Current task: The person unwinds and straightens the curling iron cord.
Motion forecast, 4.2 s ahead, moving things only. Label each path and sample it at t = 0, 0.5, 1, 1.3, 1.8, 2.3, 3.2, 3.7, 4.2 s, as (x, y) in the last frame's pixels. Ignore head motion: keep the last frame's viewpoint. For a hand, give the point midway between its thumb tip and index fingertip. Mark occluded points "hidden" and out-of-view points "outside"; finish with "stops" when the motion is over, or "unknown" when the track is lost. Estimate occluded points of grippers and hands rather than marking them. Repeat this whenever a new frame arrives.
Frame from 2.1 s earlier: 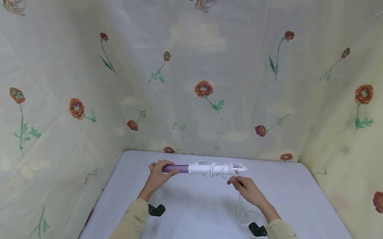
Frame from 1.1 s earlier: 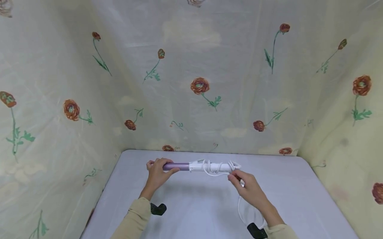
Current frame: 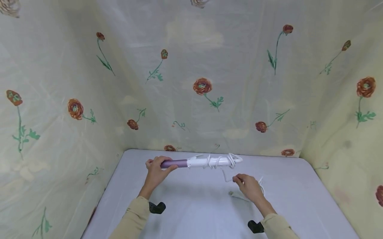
purple and white curling iron: (194, 162) (199, 167) (199, 166) (199, 167) (198, 167) stops
white power cord: (236, 177) (237, 184) (237, 182) (236, 182) (234, 185) (237, 180) stops
right hand: (237, 176) (226, 179) (223, 170) (222, 180) (221, 185) (231, 173) (239, 169) (226, 171) (223, 175)

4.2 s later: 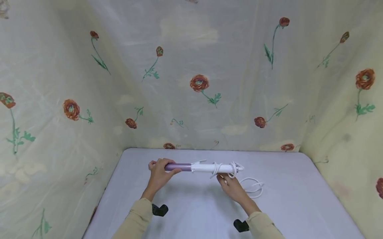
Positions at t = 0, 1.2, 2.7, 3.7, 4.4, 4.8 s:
right hand: (222, 172) (238, 159) (223, 168) (227, 176) (233, 155) (235, 160)

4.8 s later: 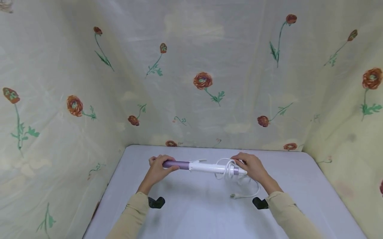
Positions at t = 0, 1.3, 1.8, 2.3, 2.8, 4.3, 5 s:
purple and white curling iron: (195, 166) (197, 161) (195, 161) (194, 167) (194, 168) (194, 157) (191, 155)
white power cord: (239, 175) (240, 180) (239, 180) (233, 182) (238, 177) (226, 174) (224, 182)
right hand: (237, 159) (224, 169) (226, 175) (234, 168) (240, 150) (227, 175) (235, 173)

